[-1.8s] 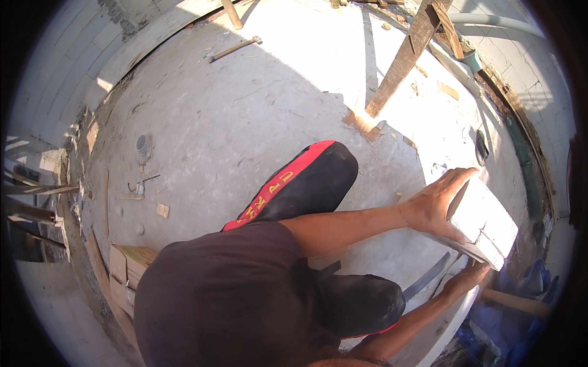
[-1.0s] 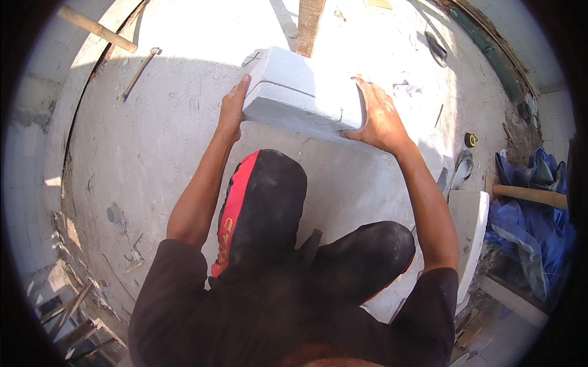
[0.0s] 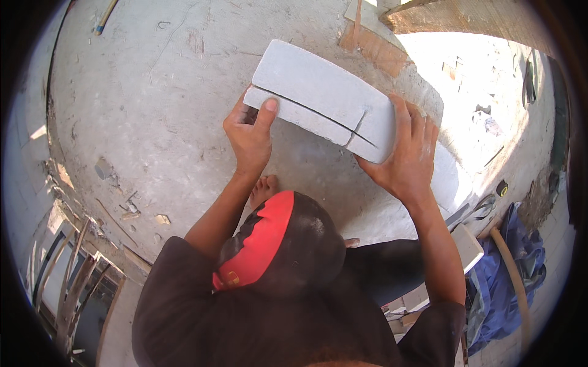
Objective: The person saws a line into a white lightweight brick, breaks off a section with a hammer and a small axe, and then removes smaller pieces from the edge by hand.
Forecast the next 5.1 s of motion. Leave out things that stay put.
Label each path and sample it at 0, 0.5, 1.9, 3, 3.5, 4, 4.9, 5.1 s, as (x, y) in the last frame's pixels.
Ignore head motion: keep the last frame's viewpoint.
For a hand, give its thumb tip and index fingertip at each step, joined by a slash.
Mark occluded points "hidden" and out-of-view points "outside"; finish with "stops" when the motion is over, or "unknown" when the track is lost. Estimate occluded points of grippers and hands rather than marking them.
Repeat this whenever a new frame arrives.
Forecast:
white lightweight brick with saw cuts: (322, 101) (347, 87) (367, 98) stops
wooden-handled ball-peen hammer: (107, 14) (107, 14) (103, 12) (410, 252) (431, 266) (387, 273) (376, 305) (340, 338)
left hand: (272, 97)/(264, 83) (272, 103)/(253, 80) (141, 118)/(131, 138) (151, 110)/(138, 122) (190, 92)/(156, 71) (380, 210)/(375, 180) (310, 269)/(349, 227) (299, 341)/(324, 296)
right hand: (368, 152)/(395, 95) (372, 144)/(397, 89) (111, 29)/(125, 9) (383, 287)/(406, 272) (411, 269)/(403, 268) (380, 267)/(370, 262) (368, 288)/(356, 290) (322, 322)/(306, 319)

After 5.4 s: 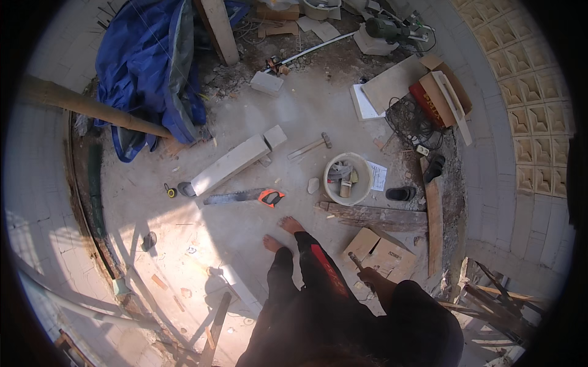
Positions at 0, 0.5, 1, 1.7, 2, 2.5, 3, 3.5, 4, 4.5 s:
wooden-handled ball-peen hammer: (361, 270) (336, 287) (362, 256) (367, 137) (372, 54) (352, 26) (353, 26) (356, 26) stops
white plastic sack with yellow stripe: hidden (271, 1) (271, 1) (271, 1) (271, 1) (269, 6) outside outside outside outside
left hand: (273, 299)/(262, 295) (250, 265)/(245, 265) (303, 196)/(280, 166) (306, 105)/(285, 96) (303, 74)/(286, 80) (255, 18)/(259, 28) outside outside outside outside
right hand: (357, 274)/(362, 279) (330, 285)/(334, 292) (359, 253)/(353, 262) (366, 139)/(364, 152) (367, 54)/(367, 63) (350, 24)/(355, 30) (353, 24)/(357, 29) (355, 23)/(359, 30) stops

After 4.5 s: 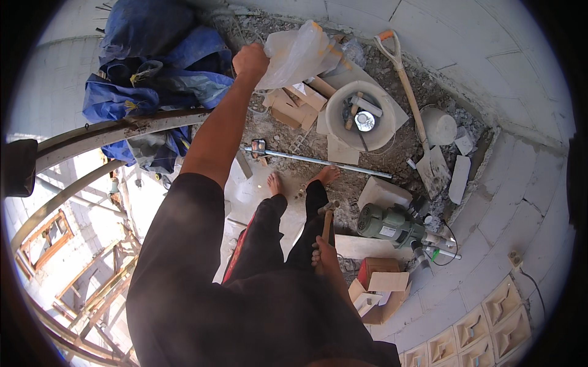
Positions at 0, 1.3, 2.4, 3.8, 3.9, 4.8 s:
wooden-handled ball-peen hammer: (325, 234) (306, 201) (302, 213) (303, 214) (304, 213) (213, 229)
white plastic sack with yellow stripe: (299, 55) hidden (244, 16) (244, 16) (244, 16) hidden
small cardboard box with white label: (299, 101) (299, 101) (305, 92) (315, 93) stops
right hand: (318, 236)/(315, 246) (294, 204)/(296, 218) (294, 218)/(287, 230) (296, 220)/(288, 230) (296, 217)/(288, 227) (218, 224)/(209, 218)

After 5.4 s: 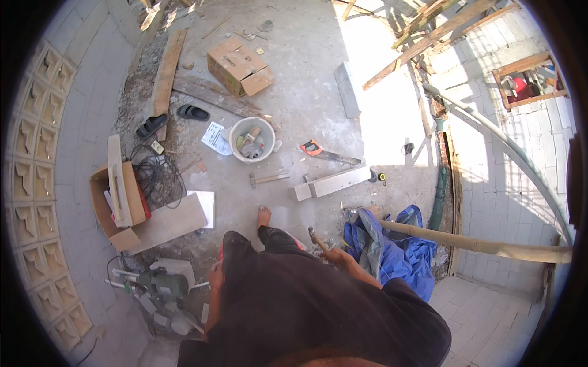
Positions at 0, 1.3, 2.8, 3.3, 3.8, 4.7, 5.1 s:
wooden-handled ball-peen hammer: (322, 245) hidden (428, 180) hidden hidden (460, 85) (444, 82)
small metal-handled axe: hidden hidden hidden (492, 76) (487, 76) (449, 77) (436, 90)
left hand: (220, 264)/(221, 266) (243, 119)/(239, 124) (470, 86)/(464, 87) (492, 76)/(485, 74) (486, 78)/(484, 82) (453, 85)/(454, 89) (441, 96)/(443, 102)
right hand: (317, 256)/(326, 262) (317, 175)/(314, 180) (425, 175)/(418, 177) (438, 161)/(433, 164) (454, 152)/(451, 154) (461, 90)/(461, 93) (450, 90)/(450, 91)

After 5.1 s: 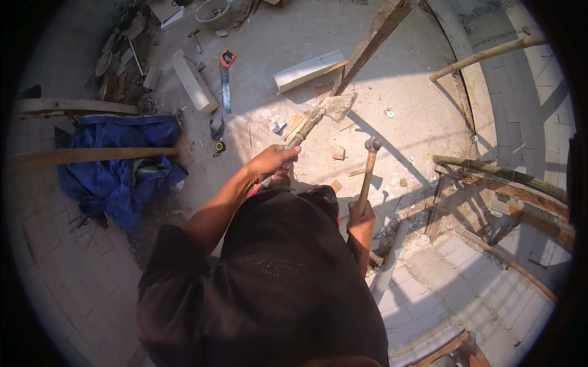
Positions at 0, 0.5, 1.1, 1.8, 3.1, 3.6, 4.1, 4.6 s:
wooden-handled ball-peen hammer: (366, 182) (360, 192) (336, 149) hidden (233, 11) outside (289, 15) (292, 35)
small metal-handled axe: (305, 130) (226, 167) (193, 113) (220, 6) outside (354, 16) (343, 52) (337, 58)
left hand: (297, 150)/(291, 163) (236, 175)/(239, 185) (198, 120)/(201, 130) (211, 11)/(205, 22) outside (361, 8)/(370, 17) (349, 45)/(355, 50) (346, 50)/(353, 58)
right hand: (351, 203)/(352, 208) (361, 208)/(366, 214) (330, 151)/(334, 160) (264, 108)/(264, 115) (238, 8)/(234, 4) outside (296, 10)/(293, 12) (297, 31)/(294, 36)

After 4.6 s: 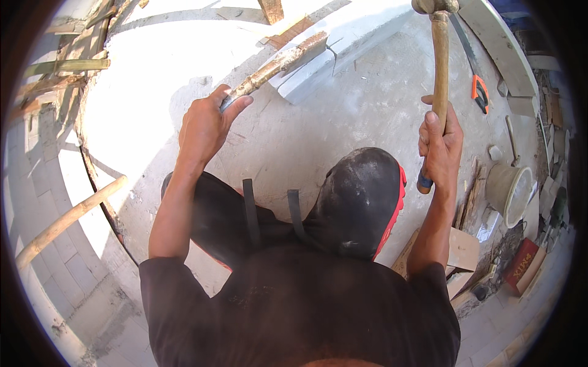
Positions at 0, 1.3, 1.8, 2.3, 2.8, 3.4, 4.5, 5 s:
wooden-handled ball-peen hammer: (439, 87) (410, 63) (426, 142) (411, 113) (408, 147) (407, 109) (396, 98) (364, 83)
small metal-handled axe: (271, 70) (277, 96) (288, 85) (275, 82) (277, 90) (284, 96) (289, 87) (284, 85)
left hand: (249, 99)/(227, 95) (262, 115)/(244, 113) (267, 119)/(247, 119) (260, 122)/(243, 132) (262, 127)/(246, 135) (278, 122)/(255, 126) (276, 120)/(253, 125) (273, 114)/(252, 117)
right hand: (431, 109)/(426, 101) (413, 93)/(413, 70) (416, 158)/(421, 148) (405, 139)/(415, 128) (406, 157)/(415, 152) (402, 135)/(406, 127) (384, 123)/(393, 118) (378, 110)/(390, 112)

